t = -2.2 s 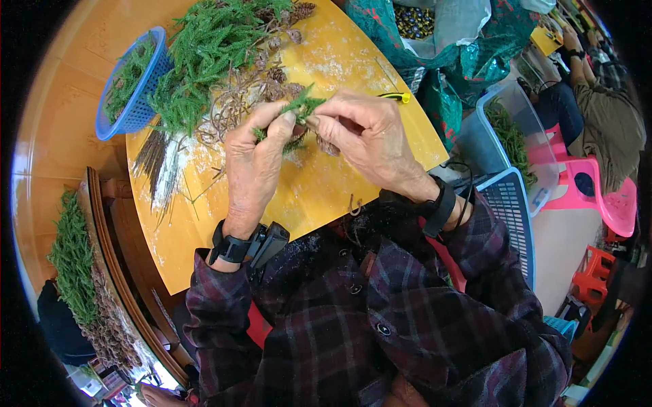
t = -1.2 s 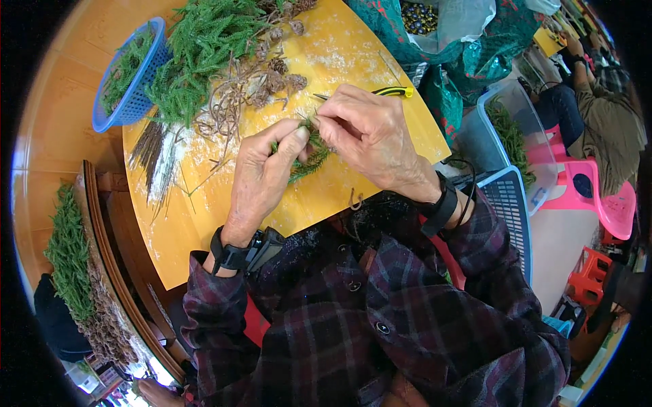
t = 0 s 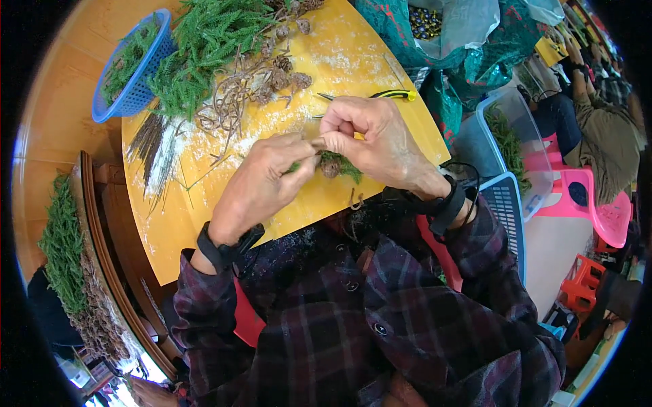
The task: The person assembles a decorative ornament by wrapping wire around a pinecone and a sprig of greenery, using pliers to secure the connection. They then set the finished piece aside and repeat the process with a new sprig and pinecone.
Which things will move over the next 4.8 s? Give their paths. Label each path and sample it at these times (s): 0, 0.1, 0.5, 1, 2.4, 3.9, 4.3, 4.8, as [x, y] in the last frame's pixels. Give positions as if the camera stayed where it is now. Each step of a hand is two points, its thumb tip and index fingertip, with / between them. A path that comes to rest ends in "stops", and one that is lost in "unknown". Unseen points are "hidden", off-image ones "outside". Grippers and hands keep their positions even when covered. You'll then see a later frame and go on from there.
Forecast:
green sprig with wired pinecone: [329, 163] [331, 160] [331, 150] [327, 187] [330, 157] [314, 195] [313, 222] [318, 194]
left hand: [315, 165]/[310, 162] [317, 162]/[312, 156] [321, 148]/[319, 140] [313, 174]/[321, 169] [305, 157]/[310, 163] [307, 179]/[309, 180] [308, 198]/[318, 207] [313, 182]/[316, 179]
right hand: [319, 144]/[331, 140] [323, 134]/[334, 134] [328, 119]/[335, 126] [325, 157]/[322, 151] [327, 128]/[338, 129] [310, 157]/[311, 149] [311, 190]/[301, 169] [303, 157]/[323, 158]

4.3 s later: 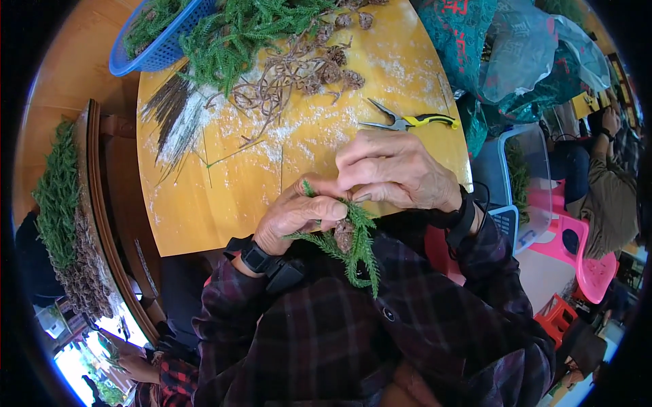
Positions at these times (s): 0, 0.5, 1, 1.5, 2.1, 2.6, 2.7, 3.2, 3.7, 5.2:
green sprig with wired pinecone: [345, 233] [351, 203] [347, 233] [352, 220] [347, 194] [348, 229] [349, 235] [360, 232] [351, 201] [344, 188]
yellow and black needle-nose pliers: [410, 122] [410, 122] [410, 122] [410, 122] [410, 122] [410, 122] [410, 122] [410, 122] [410, 122] [395, 159]
left hand: [344, 208]/[348, 215] [349, 191]/[349, 186] [343, 204]/[351, 203] [348, 201]/[350, 197] [337, 178]/[340, 180] [342, 203]/[349, 199] [341, 204]/[348, 196] [355, 212]/[358, 212] [340, 182]/[346, 182] [333, 169]/[336, 174]
right hand: [352, 204]/[346, 182] [346, 165]/[361, 167] [353, 200]/[349, 180] [349, 189]/[366, 179] [411, 154]/[420, 115] [371, 195]/[362, 174] [366, 206]/[361, 188] [366, 204]/[374, 192] [418, 170]/[422, 115] [407, 173]/[408, 149]

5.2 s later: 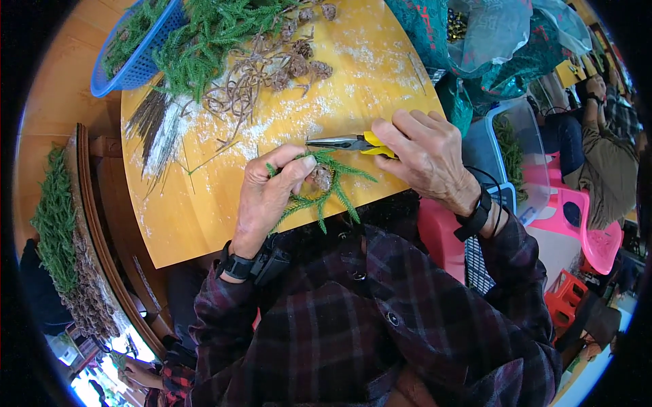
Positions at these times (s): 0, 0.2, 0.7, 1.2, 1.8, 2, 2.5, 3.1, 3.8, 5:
green sprig with wired pinecone: [322, 179] [322, 179] [320, 175] [323, 174] [325, 185] [326, 185] [314, 173] [103, 24] hidden hidden
yellow and black needle-nose pliers: [371, 143] [370, 144] [374, 149] [380, 164] [380, 170] [380, 170] [380, 126] [366, 103] stops
left hand: [308, 161]/[312, 166] [309, 161]/[312, 166] [309, 165]/[312, 160] [308, 166]/[310, 154] [316, 177]/[318, 166] [317, 177]/[318, 169] [304, 162]/[308, 161] [78, 40]/[93, 29] [205, 89]/[212, 81] [152, 132]/[150, 135]
right hand: [386, 157]/[383, 131] [385, 159]/[384, 133] [387, 162]/[386, 139] [391, 191]/[375, 172] [392, 196]/[378, 172] [393, 195]/[381, 178] [389, 157]/[385, 136] [369, 114]/[367, 84] [332, 157]/[330, 144] [337, 146]/[336, 141]

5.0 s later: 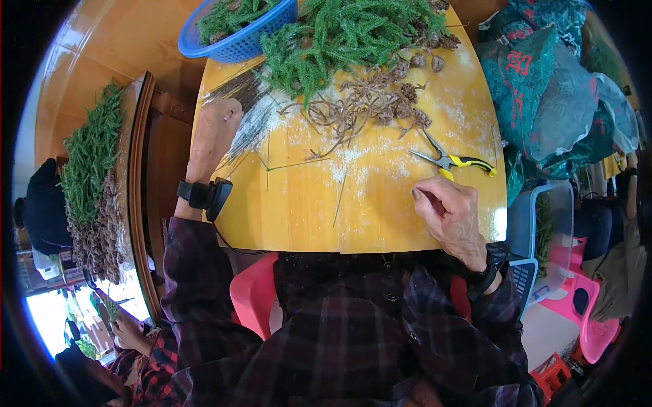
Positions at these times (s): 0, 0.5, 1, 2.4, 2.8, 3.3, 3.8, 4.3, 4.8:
small brown pinecone: [422, 119] [422, 119] [422, 119] hidden [424, 156] [412, 167] [410, 166] [411, 168] [414, 171]
thin brown wire: hidden hidden hidden [466, 135] [430, 148] [406, 158] [413, 171] [415, 177] [422, 170]
left hand: [235, 112]/[231, 114] [231, 107]/[231, 109] [352, 182]/[355, 180] [425, 120]/[439, 111] [415, 163]/[424, 143] [404, 176]/[415, 153] [401, 179]/[414, 155] [404, 185]/[415, 161] [408, 181]/[417, 157]
right hand: [419, 194]/[420, 189] [417, 196]/[418, 190] [415, 200]/[410, 195] [463, 159]/[443, 156] [438, 172]/[424, 170] [421, 183]/[416, 179] [423, 186]/[419, 181] [421, 189]/[417, 182] [432, 190]/[420, 188]

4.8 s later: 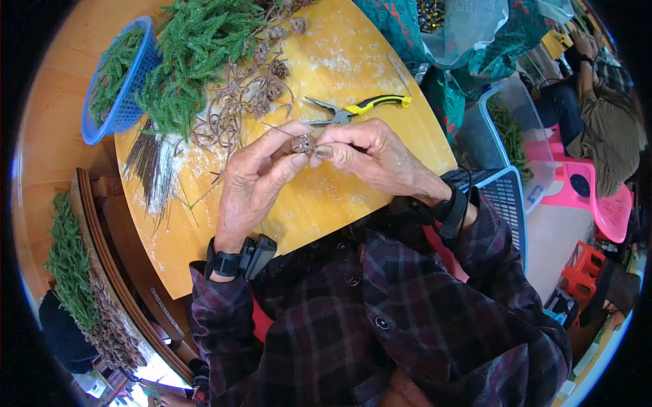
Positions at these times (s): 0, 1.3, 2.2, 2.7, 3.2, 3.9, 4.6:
small brown pinecone: [303, 144] [299, 160] [314, 163] [314, 163] [310, 160] [314, 181] [320, 160]
thin brown wire: [305, 141] [299, 159] [320, 154] [318, 151] [317, 143] [315, 168] hidden
left hand: [300, 158]/[301, 130] [289, 164]/[308, 149] [312, 158]/[329, 156] [299, 159]/[327, 152] [297, 153]/[322, 152] [298, 161]/[329, 168] [312, 157]/[327, 164]
right hand: [322, 156]/[316, 159] [316, 173]/[312, 139] [321, 154]/[324, 154] [325, 151]/[326, 150] [323, 149]/[323, 150] [329, 172]/[324, 154] [324, 156]/[334, 158]

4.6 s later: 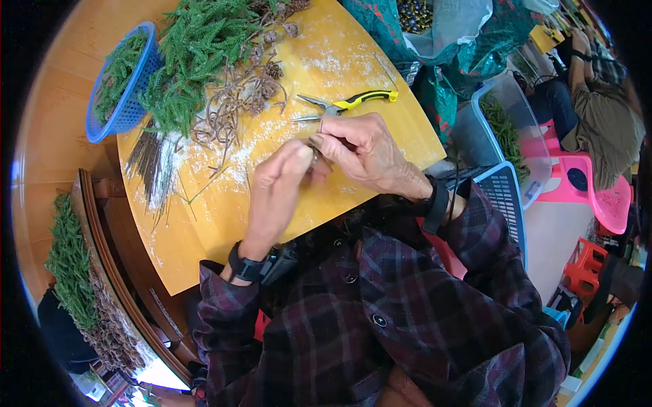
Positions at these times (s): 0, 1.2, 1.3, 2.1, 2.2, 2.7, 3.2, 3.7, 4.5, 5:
small brown pinecone: [313, 152] [310, 149] [310, 151] [332, 175] [333, 173] [335, 164] [335, 166] [338, 164] [340, 144] [332, 144]
thin brown wire: hidden [305, 132] [304, 132] [321, 160] [321, 157] [323, 147] [321, 147] [324, 144] [336, 119] hidden
green fir sprig: hidden hidden hidden hidden hidden [169, 112] [172, 113] [155, 105] [281, 133] [295, 130]
left hand: [305, 148]/[320, 156] [315, 161]/[307, 147] [315, 161]/[308, 148] [236, 148]/[245, 157] [189, 134]/[198, 142] [134, 105]/[140, 102] [159, 124]/[158, 112] [140, 117]/[139, 108] [263, 124]/[269, 117] [287, 133]/[300, 128]
right hand: [316, 148]/[326, 150] [313, 136]/[310, 141] [312, 138]/[310, 142] [321, 166]/[332, 171] [323, 161]/[334, 165] [326, 148]/[336, 157] [327, 150]/[335, 157] [330, 147]/[337, 155] [341, 123]/[337, 129] [336, 129]/[331, 133]

